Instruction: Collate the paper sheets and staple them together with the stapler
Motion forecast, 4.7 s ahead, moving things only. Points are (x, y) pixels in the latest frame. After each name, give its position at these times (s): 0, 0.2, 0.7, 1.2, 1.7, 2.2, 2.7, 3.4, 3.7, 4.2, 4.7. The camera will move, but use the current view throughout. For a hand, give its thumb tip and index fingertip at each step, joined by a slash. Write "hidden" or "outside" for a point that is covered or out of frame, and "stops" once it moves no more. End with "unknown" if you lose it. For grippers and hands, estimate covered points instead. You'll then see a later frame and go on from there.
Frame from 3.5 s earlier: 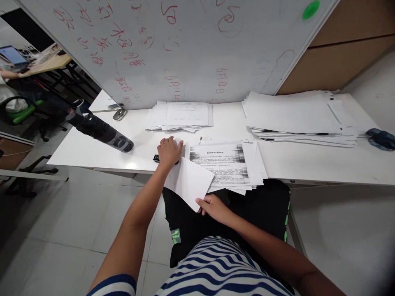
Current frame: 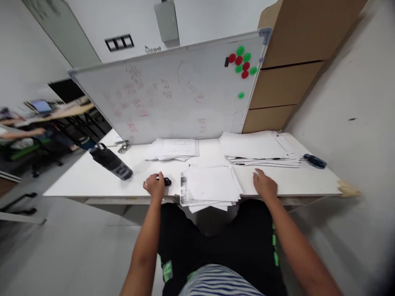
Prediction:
printed text sheets with dark smudges: hidden hidden (183, 146) (185, 145) (186, 145) (180, 146) (180, 146) (178, 137) (171, 129) (203, 173) (209, 185)
left hand: (161, 174)/(162, 177) (173, 167)/(173, 167) (191, 153)/(180, 147) (185, 150)/(181, 149) (184, 148)/(180, 149) (183, 154)/(179, 150) (183, 153)/(180, 151) (174, 144)/(175, 150) (174, 136)/(180, 139) (189, 180)/(195, 171) (165, 183)/(182, 176)
right hand: (256, 174)/(258, 169) (256, 174)/(257, 169) (258, 173)/(259, 169) (258, 173)/(259, 170) (258, 173)/(258, 170) (258, 173)/(258, 170) (258, 173)/(258, 170) (258, 173)/(257, 171) (259, 173)/(257, 171) (240, 193)/(224, 172) (228, 185)/(226, 180)

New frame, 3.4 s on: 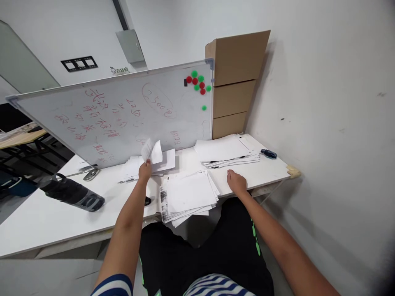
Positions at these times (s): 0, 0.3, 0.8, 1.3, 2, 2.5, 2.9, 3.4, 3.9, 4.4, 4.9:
black stapler: (146, 201) (146, 201) (146, 201) (146, 201) (146, 201) (146, 201) (146, 201) (146, 201) (138, 202) (137, 205) (135, 209)
printed text sheets with dark smudges: (152, 152) (142, 146) (178, 184) (186, 194) (182, 186) (185, 185) (183, 193) (183, 207) (175, 208) (165, 207) (158, 211)
left hand: (149, 160)/(151, 166) (146, 153)/(153, 154) (164, 195)/(170, 183) (138, 204)/(157, 191) (169, 195)/(169, 190) (172, 193)/(172, 192) (168, 195)/(167, 193) (155, 203)/(151, 197) (143, 203)/(139, 199) (142, 206)/(141, 200) (138, 199)/(141, 199)
right hand: (229, 174)/(229, 172) (229, 173)/(228, 172) (209, 196)/(196, 179) (201, 191)/(201, 186) (196, 190)/(193, 184) (198, 189)/(197, 188) (199, 195)/(197, 194) (196, 204)/(194, 201) (185, 203)/(183, 202) (174, 203)/(173, 203) (165, 208)/(165, 201)

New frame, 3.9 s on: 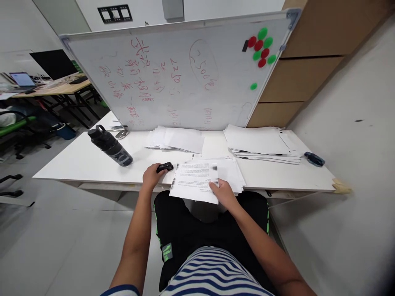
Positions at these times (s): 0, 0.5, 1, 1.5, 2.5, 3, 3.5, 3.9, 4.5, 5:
printed text sheets with dark smudges: (195, 183) (185, 179) (178, 181) (180, 177) (178, 179) (177, 180) (189, 176) (203, 168) (208, 171) (211, 171)
left hand: (166, 170)/(163, 166) (165, 173)/(164, 167) (164, 165)/(165, 166) (173, 154)/(169, 155) (174, 156)/(172, 156) (172, 154)/(170, 155) (162, 170)/(163, 174) stops
right hand: (210, 181)/(206, 180) (199, 179)/(196, 178) (190, 180)/(189, 174) (194, 176)/(192, 175) (186, 180)/(185, 174) (188, 183)/(187, 175) (202, 166)/(201, 175) (223, 169)/(227, 178) (229, 166)/(231, 162) (248, 169)/(251, 164)

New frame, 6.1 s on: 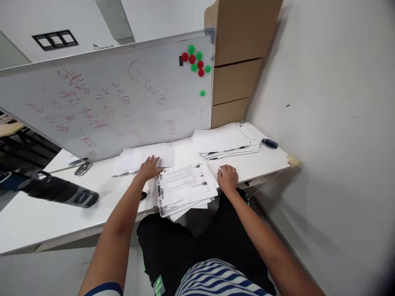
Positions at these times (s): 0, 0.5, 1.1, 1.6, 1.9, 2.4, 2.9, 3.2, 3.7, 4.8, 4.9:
paper sheets with printed tables: (154, 155) (151, 153) (148, 153) (149, 149) (149, 139) (166, 161) (181, 195) (184, 193) (178, 189) (187, 178) (186, 178)
left hand: (162, 169)/(158, 158) (158, 160)/(149, 156) (158, 159)/(148, 156) (148, 153)/(146, 158) (148, 145)/(147, 149) (147, 175)/(150, 168) (156, 193)/(162, 184) (169, 195)/(165, 187) (160, 196)/(165, 192) (163, 199)/(158, 189) (151, 199)/(144, 188)
right hand: (220, 170)/(220, 167) (220, 170)/(219, 167) (221, 170)/(220, 167) (221, 170)/(220, 166) (220, 169)/(220, 165) (218, 168)/(218, 161) (197, 203)/(195, 188) (197, 197)/(198, 191) (195, 198)/(193, 186) (202, 180)/(203, 174) (200, 180)/(200, 174)

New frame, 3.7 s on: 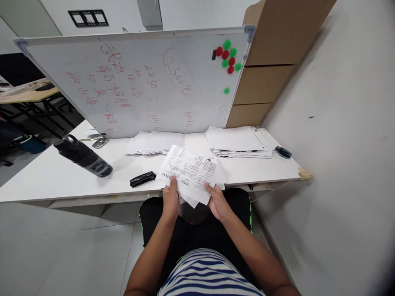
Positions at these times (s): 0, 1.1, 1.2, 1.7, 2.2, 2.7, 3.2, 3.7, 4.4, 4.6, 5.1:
black stapler: (143, 178) (143, 178) (143, 178) (147, 179) (151, 180) (151, 180) (149, 178) (145, 177) (139, 180) (141, 179) (143, 179)
paper sheets with printed tables: (190, 174) (199, 167) (197, 167) (175, 175) (164, 181) (167, 180) (192, 168) (193, 175) stops
dark blue smartwatch: (283, 152) (283, 152) (283, 152) (283, 152) (283, 152) (283, 152) (283, 152) (283, 152) (264, 161) (253, 161) (248, 160)
left hand: (173, 177)/(177, 175) (175, 180)/(171, 171) (163, 178)/(157, 168) (146, 182)/(145, 176) (149, 181)/(148, 176) (153, 176)/(151, 175) (148, 171)/(147, 174) stops
right hand: (206, 184)/(204, 174) (214, 171)/(214, 166) (212, 171)/(211, 166) (187, 175)/(186, 172) (171, 180)/(171, 174) (171, 179)/(171, 174) (203, 169)/(202, 165) (263, 154)/(264, 147) (270, 155)/(266, 155) (255, 157)/(254, 157) (243, 165)/(249, 155)

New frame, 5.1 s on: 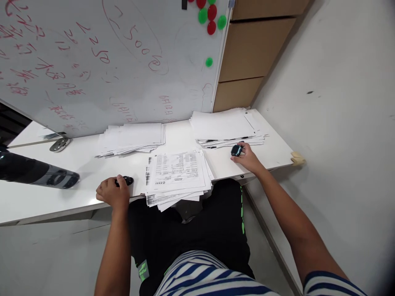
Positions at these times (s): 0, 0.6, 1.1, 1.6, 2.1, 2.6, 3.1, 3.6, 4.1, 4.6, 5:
black stapler: (123, 181) (122, 181) (123, 181) (123, 181) (121, 183) (117, 186) (119, 186) (118, 186) (104, 193) (106, 196) (106, 196)
blank white paper sheets: (141, 136) (141, 136) (141, 136) (141, 136) (141, 136) (141, 136) (144, 139) (142, 137) (139, 138) (184, 176) (175, 175)
dark blue smartwatch: (236, 150) (244, 152) (245, 154) (249, 151) stops
left hand: (119, 178)/(119, 180) (119, 178)/(119, 179) (119, 178)/(119, 179) (119, 178)/(120, 180) (120, 178)/(121, 179) (120, 180)/(122, 181) (119, 180)/(122, 181) (120, 180)/(122, 181) (122, 179)/(117, 175) (169, 194)/(167, 185) (164, 180)/(162, 175)
right hand: (231, 157)/(237, 144) (240, 157)/(246, 146) (243, 158)/(246, 149) (244, 155)/(254, 146) (174, 147)/(171, 140) (147, 148)/(149, 144) (146, 147)/(151, 138) (149, 144)/(152, 137) (157, 147)/(156, 135) (208, 195)/(221, 157) (198, 179)/(195, 175)

